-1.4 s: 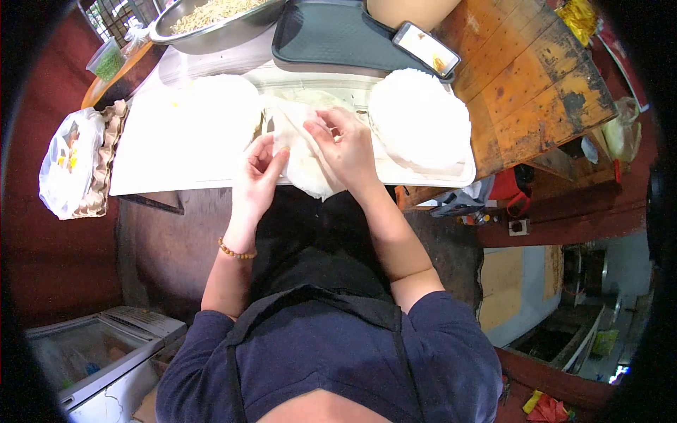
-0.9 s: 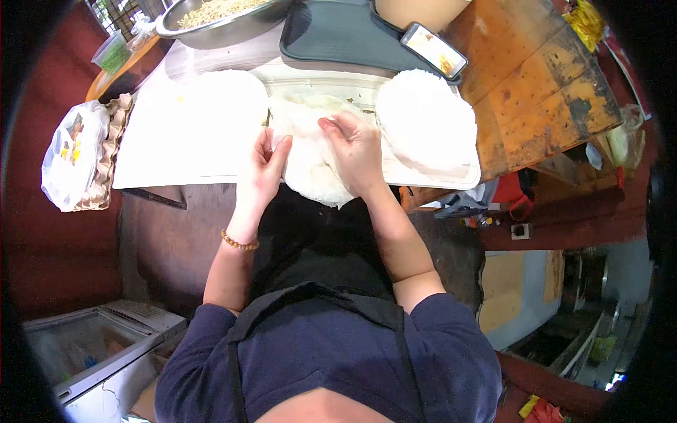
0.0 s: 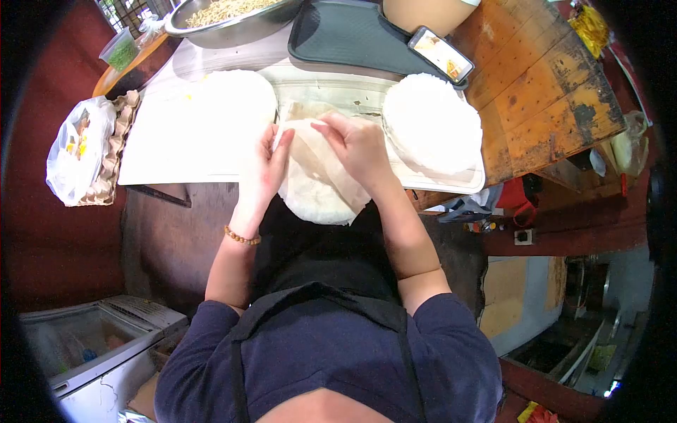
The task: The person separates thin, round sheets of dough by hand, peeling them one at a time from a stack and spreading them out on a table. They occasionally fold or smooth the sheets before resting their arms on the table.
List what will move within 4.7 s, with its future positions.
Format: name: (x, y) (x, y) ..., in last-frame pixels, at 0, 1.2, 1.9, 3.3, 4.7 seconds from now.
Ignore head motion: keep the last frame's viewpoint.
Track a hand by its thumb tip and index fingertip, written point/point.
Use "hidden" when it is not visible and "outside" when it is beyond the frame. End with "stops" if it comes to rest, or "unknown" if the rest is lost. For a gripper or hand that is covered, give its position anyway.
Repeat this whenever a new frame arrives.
thin round dough sheet: (323, 164) (327, 141) (371, 129) (436, 93) (431, 123)
thin round dough sheet: hidden (293, 174) (284, 144) (283, 121) (318, 132)
left hand: (287, 132)/(281, 136) (246, 113)/(260, 129) (217, 101)/(224, 127) (241, 107)/(227, 115) (291, 164)/(288, 164)
right hand: (316, 126)/(321, 124) (360, 99)/(368, 109) (428, 94)/(427, 117) (495, 74)/(482, 74) (337, 172)/(328, 160)

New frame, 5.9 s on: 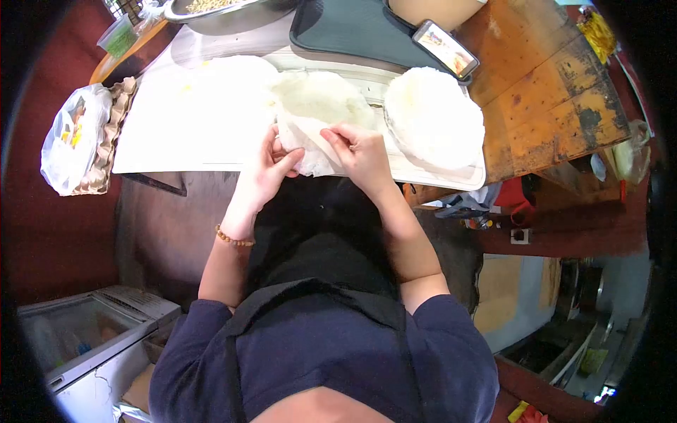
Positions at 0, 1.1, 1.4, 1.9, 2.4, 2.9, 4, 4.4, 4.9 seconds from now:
thin round dough sheet: hidden hidden hidden hidden (292, 127) (289, 123) (282, 135) (260, 127) (216, 149)
thin round dough sheet: (320, 122) (332, 107) (327, 112) (328, 115) (324, 107) (346, 123) (335, 119) (344, 106) (321, 110)
left hand: (302, 147)/(297, 127) (92, 104)/(92, 103) (87, 93)/(82, 90) (303, 117)/(288, 114) (277, 110)/(277, 115) (252, 110)/(253, 118) (254, 89)/(243, 109) (214, 94)/(214, 114) (153, 131)/(157, 148)
right hand: (325, 132)/(329, 133) (326, 122)/(328, 123) (325, 125)/(327, 123) (313, 131)/(316, 130) (348, 107)/(349, 111) (389, 105)/(387, 106) (354, 79)/(351, 90) (393, 73)/(391, 97) (372, 79)/(373, 100)

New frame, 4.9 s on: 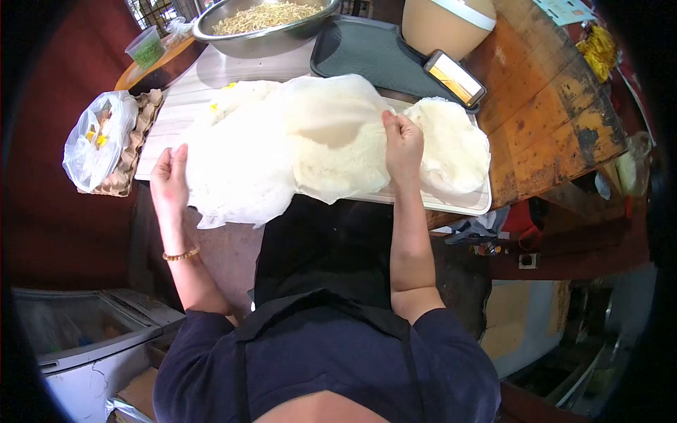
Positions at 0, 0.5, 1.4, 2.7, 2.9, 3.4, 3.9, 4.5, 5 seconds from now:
thin round dough sheet: (239, 167) (179, 192) (406, 140) (447, 148) (446, 143) stops
thin round dough sheet: (338, 137) (327, 151) (355, 142) (355, 142) (355, 142) (355, 142) (355, 142) (325, 147) (326, 151)
left hand: (182, 143)/(185, 160) (139, 169)/(148, 161) (304, 95)/(310, 95) (439, 126)/(444, 118) (450, 142)/(457, 128) (452, 167)/(452, 128) (420, 180)/(414, 159) (306, 187)/(317, 193) (326, 183)/(321, 180)
right hand: (386, 109)/(386, 129) (359, 122)/(371, 120) (421, 98)/(414, 85) (440, 125)/(455, 111) (442, 149)/(457, 131) (448, 147)/(475, 132) (454, 136)/(476, 118) (343, 182)/(344, 177) (341, 186)/(338, 183)

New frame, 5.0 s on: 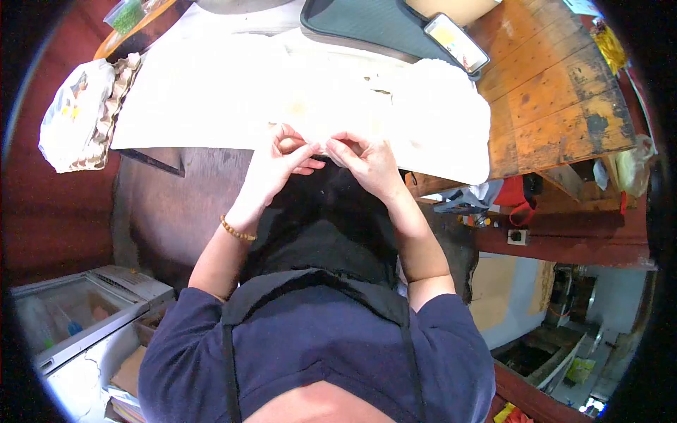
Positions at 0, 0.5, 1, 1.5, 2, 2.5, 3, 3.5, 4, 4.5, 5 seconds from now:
thin round dough sheet: (315, 106) (320, 110) (332, 119) (339, 117) (345, 106) (345, 105) (346, 104) (346, 115) (374, 64) (330, 117) (322, 127)
left hand: (314, 139)/(308, 137) (302, 143)/(298, 127) (290, 141)/(287, 123) (304, 120)/(299, 66) (334, 129)/(336, 120) (351, 139)/(351, 128) (362, 136)/(364, 112) (338, 104)/(336, 91) (373, 87)/(358, 34) (287, 98)/(286, 81) (290, 97)/(288, 84)
right hand: (331, 143)/(327, 141) (333, 120)/(334, 120) (348, 104)/(350, 101) (323, 160)/(328, 149) (364, 125)/(407, 113) (368, 128)/(376, 126) (362, 129)/(367, 128) (382, 127)/(385, 132) (386, 70)/(391, 50) (337, 85)/(340, 83) (313, 91)/(315, 88)

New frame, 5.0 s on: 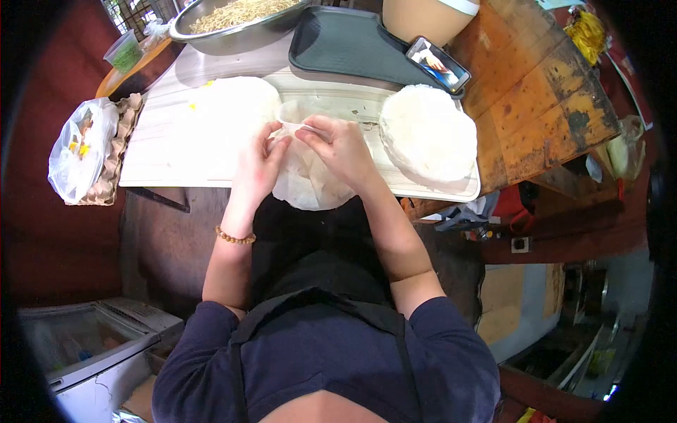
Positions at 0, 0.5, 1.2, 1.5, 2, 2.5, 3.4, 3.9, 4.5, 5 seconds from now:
thin round dough sheet: (315, 164) (324, 155) (336, 156) (348, 146) (368, 122) (378, 125) (425, 130) (430, 130) hidden hidden
thin round dough sheet: hidden (292, 160) (294, 156) (287, 154) (264, 141) (253, 150) (229, 150) (282, 109) (431, 134) (430, 134)
left hand: (283, 138)/(280, 126) (275, 138)/(276, 128) (277, 125)/(280, 140) (260, 122)/(265, 134) (213, 120)/(219, 134) (192, 126)/(199, 133) (182, 120)/(189, 128) (300, 52)/(300, 62) (413, 96)/(401, 87) (403, 106)/(398, 84)
right hand: (303, 132)/(304, 129) (343, 117)/(345, 117) (341, 106)/(341, 115) (367, 100)/(367, 112) (418, 94)/(413, 106) (432, 96)/(427, 107) (469, 119)/(471, 125) (451, 118)/(467, 107) (463, 133)/(473, 120) (465, 134)/(477, 120)

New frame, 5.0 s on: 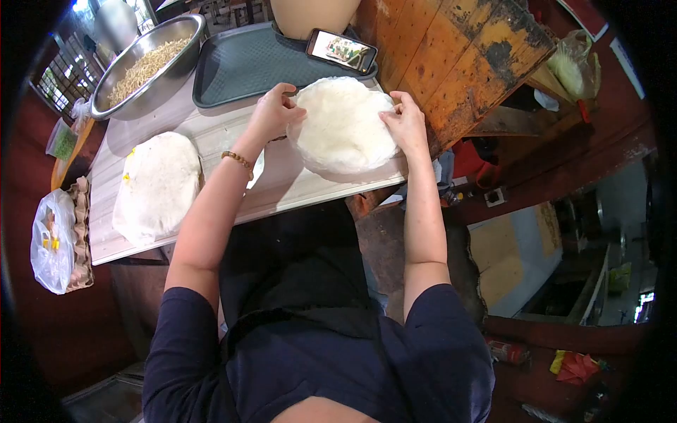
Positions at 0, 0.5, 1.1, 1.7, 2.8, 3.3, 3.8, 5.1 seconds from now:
small stack of round dough sheets: (158, 187) (158, 187) (158, 187) (158, 187) (169, 187) (207, 183) (206, 186) (218, 183)
left hand: (305, 109)/(295, 89) (304, 107)/(296, 87) (342, 120)/(340, 97) (327, 130)/(312, 105) (143, 234)/(162, 224) (198, 220)/(197, 214) (209, 223)/(202, 214) (218, 224)/(205, 212)
right hand: (381, 113)/(392, 94) (384, 109)/(394, 92) (350, 115)/(363, 94) (354, 105)/(370, 89) (191, 213)/(180, 209) (220, 221)/(210, 206) (204, 218)/(200, 207) (210, 208)/(204, 201)

